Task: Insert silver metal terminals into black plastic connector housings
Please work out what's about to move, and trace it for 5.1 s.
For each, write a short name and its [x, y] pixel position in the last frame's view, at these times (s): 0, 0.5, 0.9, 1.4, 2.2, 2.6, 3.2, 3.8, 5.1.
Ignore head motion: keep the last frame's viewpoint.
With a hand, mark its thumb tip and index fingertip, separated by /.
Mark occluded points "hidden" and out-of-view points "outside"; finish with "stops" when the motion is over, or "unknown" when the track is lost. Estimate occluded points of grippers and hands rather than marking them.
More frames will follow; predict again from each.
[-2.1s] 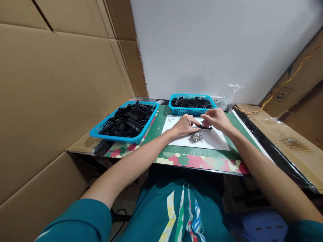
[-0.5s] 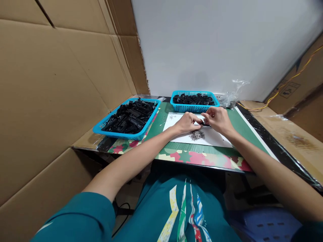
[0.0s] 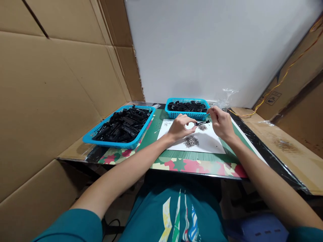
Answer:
black plastic connector housing: [202, 123] [202, 116] [198, 117] [198, 118] [199, 118] [199, 119] [201, 120] [201, 132] [199, 131]
left hand: [196, 126]/[196, 123] [193, 119]/[197, 115] [194, 121]/[198, 116] [195, 122]/[199, 117] [196, 122]/[199, 117] [196, 123]/[199, 118] [198, 124]/[200, 121] [196, 134]/[197, 134] [196, 135]/[195, 136]
right hand: [210, 110]/[206, 115] [219, 107]/[211, 107] [205, 115]/[200, 117] [202, 116]/[198, 119] [203, 116]/[200, 119] [203, 117]/[200, 119] [205, 118]/[202, 120] [202, 118]/[201, 122] [196, 122]/[201, 127]

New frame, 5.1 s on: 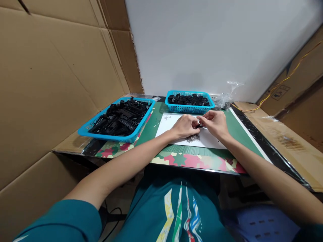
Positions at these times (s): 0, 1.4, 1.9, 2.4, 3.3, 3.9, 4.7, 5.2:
black plastic connector housing: hidden hidden hidden hidden [172, 94] [194, 110] [187, 111] [188, 112]
left hand: [197, 130]/[195, 132] [185, 92]/[186, 94] [141, 84]/[144, 88] [139, 103]/[136, 106] [170, 97]/[170, 98] [194, 105]/[191, 104] [195, 110]/[192, 107] [194, 110]/[193, 107]
right hand: [197, 117]/[202, 122] [210, 111]/[207, 109] unknown

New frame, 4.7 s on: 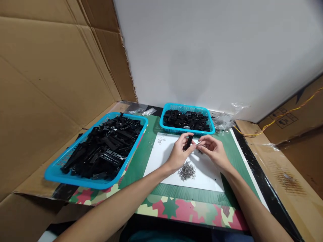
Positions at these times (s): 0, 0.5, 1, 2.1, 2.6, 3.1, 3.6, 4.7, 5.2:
black plastic connector housing: [188, 143] [189, 143] [188, 142] [190, 153] [193, 144] [194, 147] [196, 154] stops
thin silver metal pin: hidden hidden hidden hidden [207, 146] [209, 147] [208, 150] [207, 152] [208, 153]
left hand: [198, 145]/[194, 136] [196, 144]/[195, 137] [196, 143]/[192, 135] [192, 147]/[195, 147] [196, 147]/[198, 142] [196, 149]/[198, 148] [198, 157]/[200, 155] [200, 158]/[201, 156] [200, 159]/[201, 155]
right hand: [198, 146]/[199, 142] [196, 147]/[197, 146] [198, 148]/[195, 148] [199, 152]/[204, 155] [203, 150]/[208, 152] [203, 151]/[209, 153] [202, 155]/[206, 157] [203, 154]/[206, 159] [204, 152]/[205, 156]

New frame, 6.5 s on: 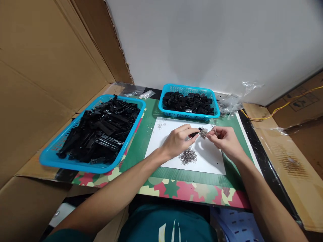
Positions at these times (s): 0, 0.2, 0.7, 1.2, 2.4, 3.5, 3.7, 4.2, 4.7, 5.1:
black plastic connector housing: [194, 134] [195, 139] [196, 143] [196, 143] [196, 140] stops
thin silver metal pin: [210, 130] [205, 140] [206, 139] [209, 139] [208, 137] [206, 137] [207, 136] [211, 134] [216, 124] [212, 129]
left hand: [197, 136]/[200, 132] [199, 141]/[201, 137] [198, 147]/[203, 143] [200, 147]/[203, 143] [201, 145]/[203, 141] [201, 145]/[202, 141] stops
right hand: [205, 135]/[210, 140] [204, 143]/[210, 146] [205, 145]/[209, 148] [205, 145]/[210, 148] [204, 142]/[209, 146] [204, 142]/[207, 147] [204, 141]/[206, 146] [207, 138]/[207, 143] [217, 124]/[214, 127] [207, 128]/[210, 134]

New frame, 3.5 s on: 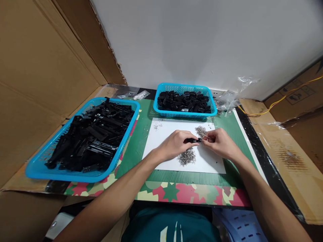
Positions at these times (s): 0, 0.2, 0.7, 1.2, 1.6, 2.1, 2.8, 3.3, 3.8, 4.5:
black plastic connector housing: [193, 141] [193, 140] [193, 140] [193, 139] [193, 139] [194, 140] [193, 139] [186, 128] [184, 123] [194, 124]
thin silver metal pin: [204, 136] [206, 135] [209, 133] [214, 123] [210, 128] hidden hidden hidden hidden hidden
left hand: [199, 145]/[201, 141] [199, 145]/[201, 140] [197, 143]/[200, 139] [197, 142]/[200, 139] [197, 143]/[200, 139] [198, 144]/[201, 139] [197, 142]/[200, 139] [192, 130]/[192, 128] [188, 126]/[188, 120] [198, 137]/[199, 135]
right hand: [202, 141]/[206, 146] [203, 141]/[205, 146] [205, 137]/[206, 142] [214, 122]/[212, 126] [204, 127]/[208, 133] [203, 129]/[207, 134] [203, 131]/[205, 137] [228, 116]/[223, 122] [224, 140]/[225, 141] [210, 137]/[212, 141]

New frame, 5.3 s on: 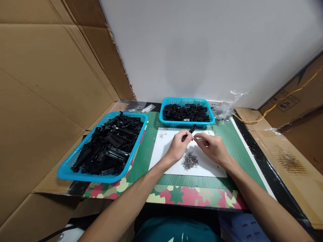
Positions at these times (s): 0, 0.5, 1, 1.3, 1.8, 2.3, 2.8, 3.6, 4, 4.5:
black plastic connector housing: [190, 132] [187, 128] [187, 128] [188, 127] [188, 128] [188, 129] [196, 130] [192, 128] [193, 130] [197, 131]
left hand: [192, 135]/[191, 141] [188, 133]/[192, 136] [189, 132]/[192, 134] [189, 131]/[193, 135] [190, 132]/[194, 136] [190, 133]/[194, 136] [200, 139]/[199, 140] [192, 133]/[196, 136] [199, 137]/[191, 128] [199, 138]/[196, 131]
right hand: [196, 140]/[194, 140] [200, 147]/[198, 148] [197, 148]/[195, 148] [195, 150]/[193, 151] [196, 151]/[199, 154] [199, 155]/[202, 158] [201, 136]/[202, 139] [201, 138]/[200, 139] [202, 138]/[198, 137] [201, 141]/[197, 140]

